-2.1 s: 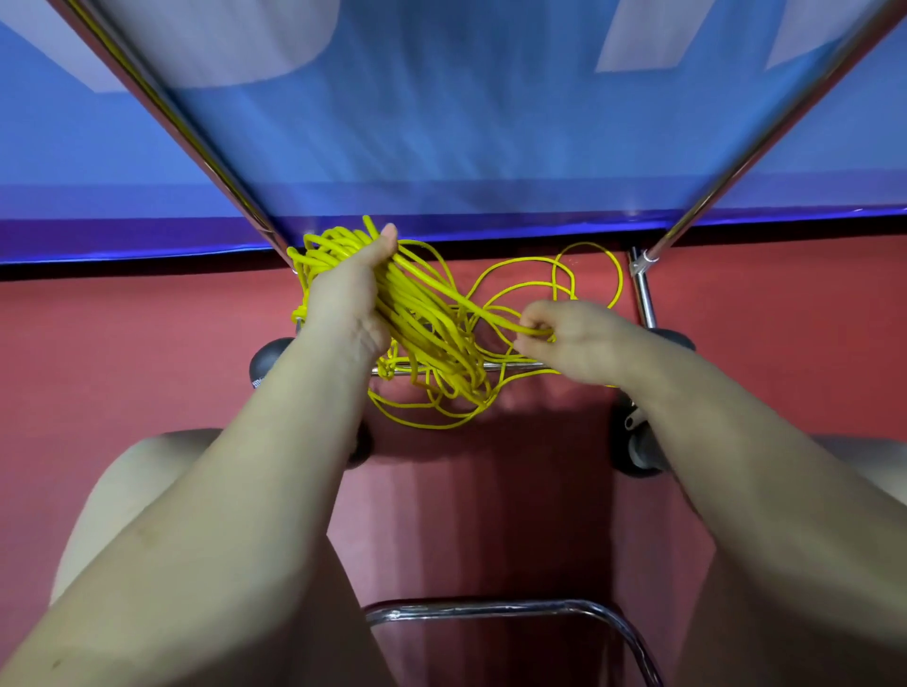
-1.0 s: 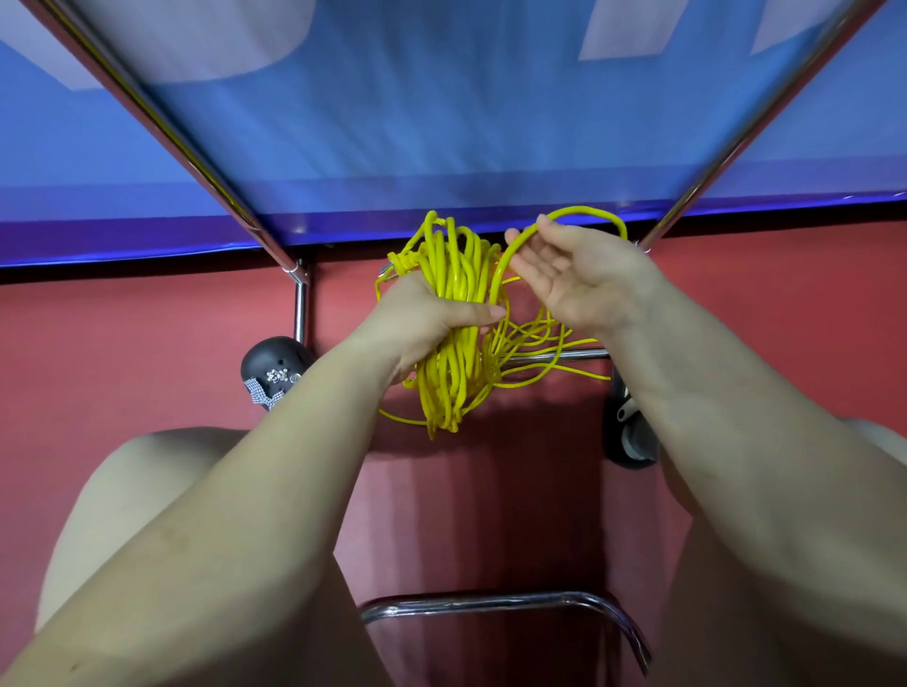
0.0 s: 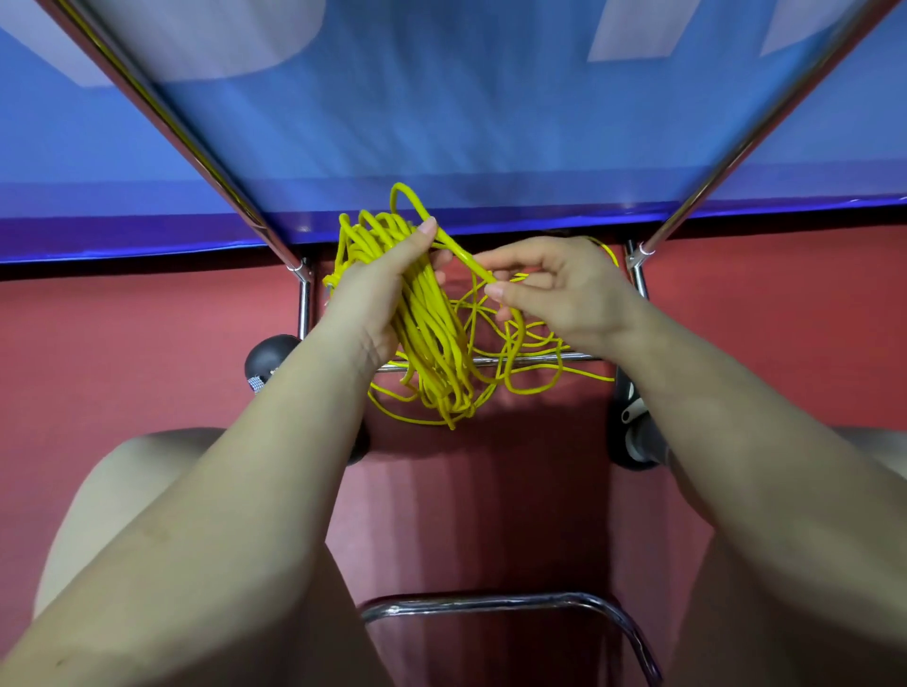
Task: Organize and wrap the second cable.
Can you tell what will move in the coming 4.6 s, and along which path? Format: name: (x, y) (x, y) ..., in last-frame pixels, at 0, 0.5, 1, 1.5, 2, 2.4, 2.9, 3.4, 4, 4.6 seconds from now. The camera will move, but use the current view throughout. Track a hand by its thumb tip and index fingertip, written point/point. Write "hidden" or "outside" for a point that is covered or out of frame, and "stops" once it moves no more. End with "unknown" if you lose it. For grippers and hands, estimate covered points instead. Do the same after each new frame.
yellow power cable: (425, 305) (421, 298) (384, 286) (390, 293) (434, 261) (404, 311) (426, 273) (470, 288) (425, 308) (456, 280)
left hand: (441, 226)/(446, 249) (407, 211)/(412, 228) (383, 214)/(373, 205) (389, 229)/(376, 237) (482, 276)/(466, 270) (393, 244)/(377, 258) (475, 285)/(448, 294) (520, 310)/(510, 300) (420, 234)/(421, 247) (498, 299)/(494, 300)
right hand: (488, 291)/(473, 238) (499, 352)/(514, 356) (522, 312)/(532, 311) (543, 243)/(540, 238) (552, 248)/(559, 240) (556, 244)/(564, 248) (567, 228)/(599, 242) (569, 212)/(583, 228) (482, 320)/(486, 309) (547, 229)/(545, 235)

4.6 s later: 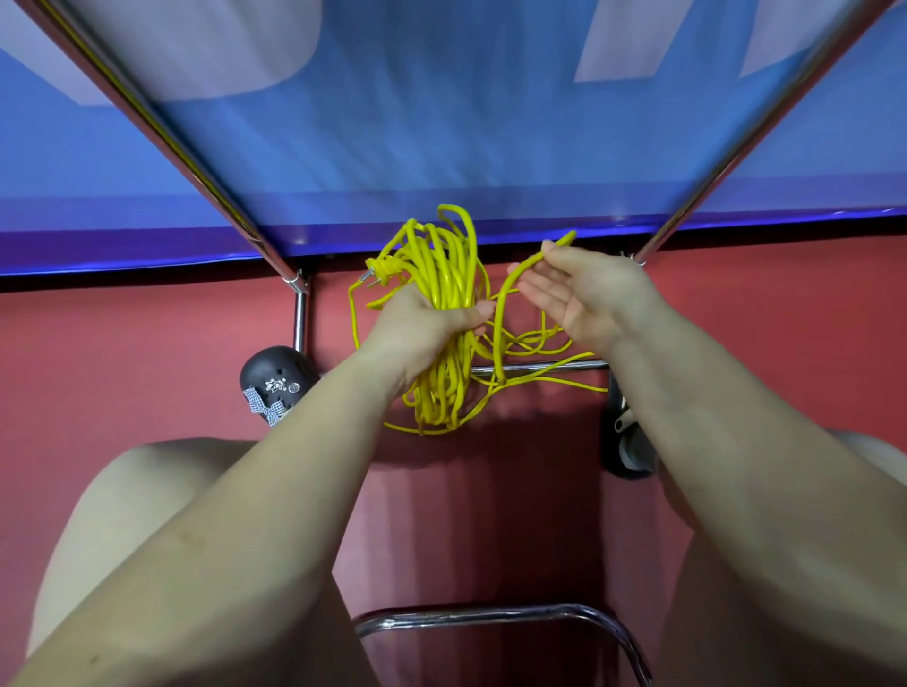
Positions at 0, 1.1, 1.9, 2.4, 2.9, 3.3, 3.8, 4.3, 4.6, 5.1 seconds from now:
yellow power cable: (448, 293) (414, 316) (448, 294) (441, 324) (422, 316) (425, 315) (392, 298) (332, 314) (306, 374) (374, 497)
left hand: (489, 312)/(485, 313) (413, 251)/(411, 255) (503, 314)/(489, 311) (470, 281)/(465, 292) (423, 239)/(425, 257) (435, 248)/(438, 261) (374, 228)/(377, 230) (334, 245)/(326, 251) (321, 296)/(308, 282) (397, 421)/(399, 443)
right hand: (536, 243)/(534, 249) (488, 340)/(505, 340) (522, 233)/(519, 242) (494, 334)/(479, 320) (506, 318)/(499, 310) (463, 322)/(453, 315) (518, 366)/(528, 361) (546, 310)/(562, 316) (594, 376)/(609, 382) (639, 394)/(621, 422)

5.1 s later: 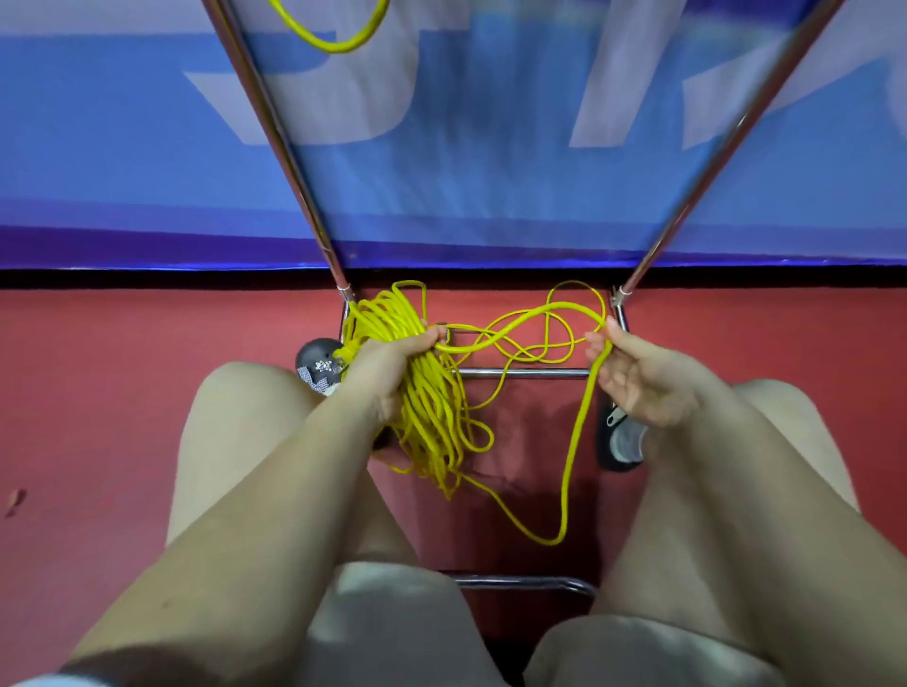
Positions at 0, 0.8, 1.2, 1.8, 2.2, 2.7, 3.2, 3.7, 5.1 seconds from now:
yellow power cable: (425, 380) (474, 349) (481, 348) (453, 370) (460, 369) (471, 346) (452, 365) (457, 358) (462, 334)
left hand: (442, 336)/(448, 335) (507, 373)/(502, 363) (516, 369)/(512, 364) (471, 330)/(467, 337) (483, 331)/(476, 338) (507, 370)/(501, 356) (465, 313)/(461, 326) (465, 304)/(465, 318) (489, 352)/(493, 338)
right hand: (600, 322)/(587, 335) (566, 305)/(563, 309) (563, 302)/(555, 303) (487, 395)/(491, 383) (511, 317)/(520, 311) (541, 303)/(537, 307) (463, 359)/(476, 358) (484, 325)/(495, 327) (525, 314)/(529, 298)

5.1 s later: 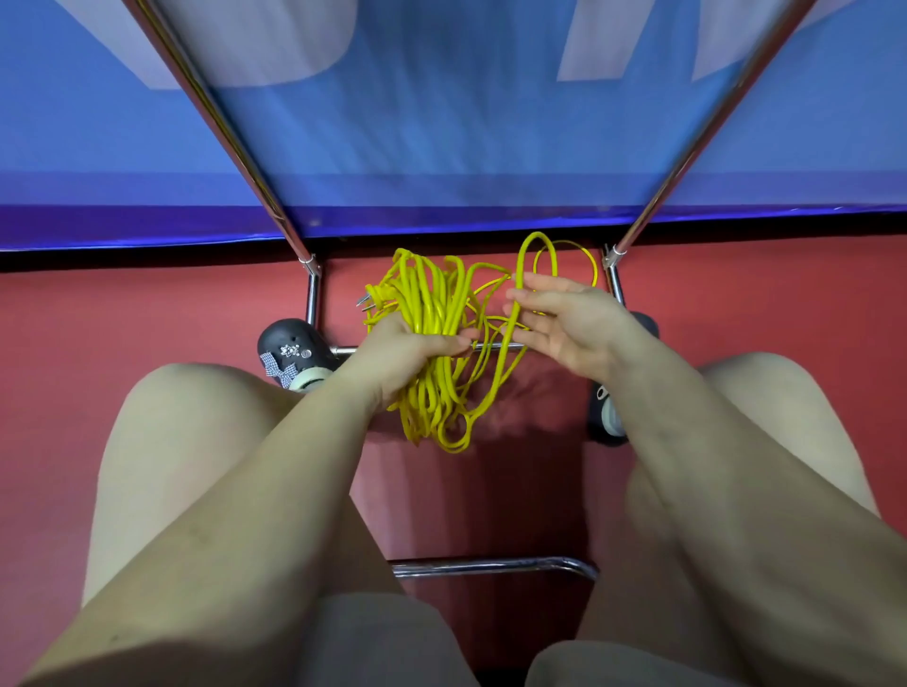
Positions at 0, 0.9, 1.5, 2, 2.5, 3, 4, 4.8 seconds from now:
yellow power cable: (434, 323) (436, 356) (425, 346) (369, 323) (390, 327) (446, 312) (409, 329) (403, 337)
left hand: (467, 345)/(471, 325) (457, 310)/(462, 316) (433, 289)/(435, 296) (357, 265)/(363, 267) (411, 291)/(399, 288) (484, 336)/(484, 320) (405, 275)/(420, 274) (410, 283)/(410, 284)
right hand: (509, 296)/(513, 276) (464, 358)/(469, 357) (463, 355)/(486, 383) (548, 343)/(555, 341) (541, 280)/(535, 288) (529, 288)/(527, 288) (501, 371)/(495, 350) (519, 287)/(523, 288)

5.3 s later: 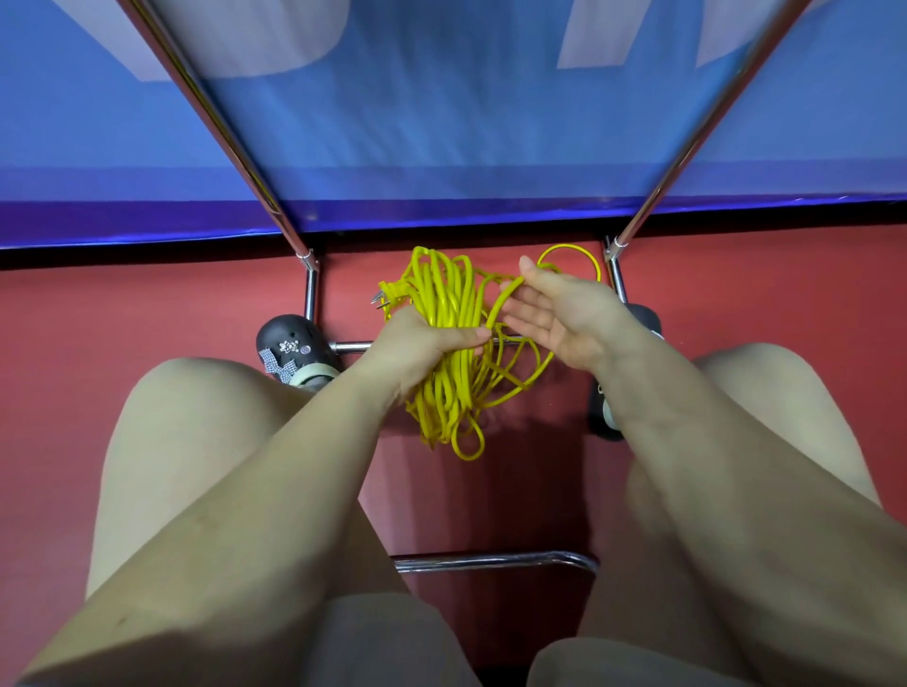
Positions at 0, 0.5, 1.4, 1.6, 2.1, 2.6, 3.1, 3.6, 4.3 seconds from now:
yellow power cable: (451, 314) (408, 339) (437, 342) (458, 351) (458, 356) (392, 329) (373, 325) (371, 316) (454, 309)
left hand: (487, 337)/(486, 324) (419, 280)/(421, 282) (467, 301)/(465, 301) (508, 320)/(498, 310) (494, 325)/(492, 310) (365, 254)/(374, 261) (364, 257)/(366, 256) (395, 280)/(381, 285) (492, 328)/(485, 316)
right hand: (515, 260)/(515, 269) (502, 380)/(504, 373) (498, 273)/(491, 272) (510, 267)/(505, 275) (527, 250)/(508, 270) (491, 363)/(521, 399) (541, 315)/(547, 318) (547, 279)/(569, 293) (508, 279)/(517, 262)

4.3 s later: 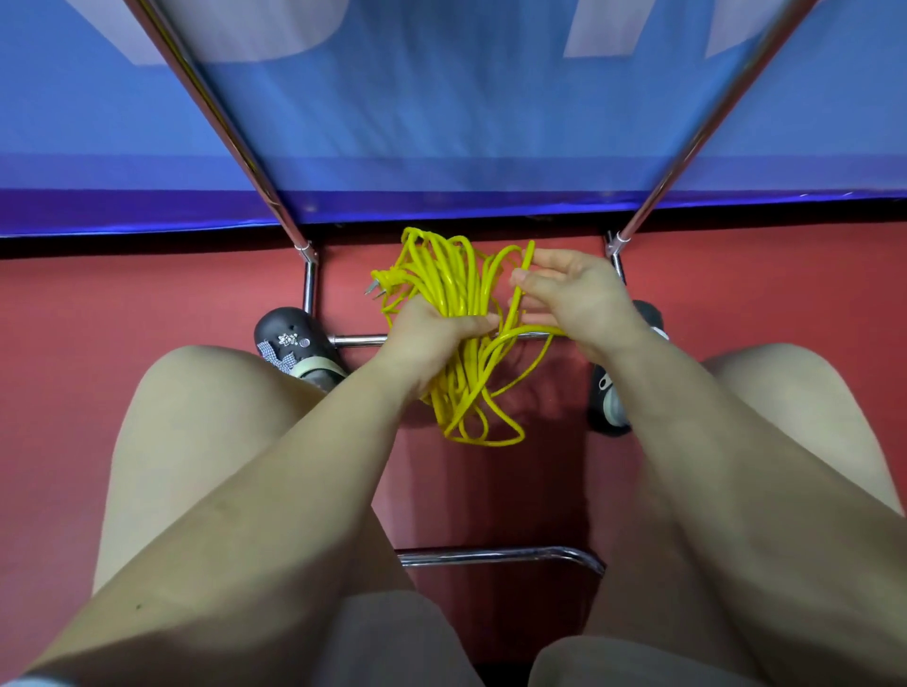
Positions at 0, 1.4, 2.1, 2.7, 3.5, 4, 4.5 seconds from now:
yellow power cable: (456, 303) (405, 326) (403, 327) (454, 341) (412, 335) stops
left hand: (495, 323)/(488, 311) (413, 274)/(410, 272) (428, 285)/(424, 287) (487, 295)/(484, 297) (431, 282)/(425, 287) (415, 267)/(417, 276) (422, 267)/(429, 276)
right hand: (512, 273)/(520, 256) (459, 344)/(457, 318) (503, 295)/(499, 286) (493, 296)/(481, 257) (506, 329)/(513, 329) (481, 344)/(488, 300) (491, 320)/(483, 303)

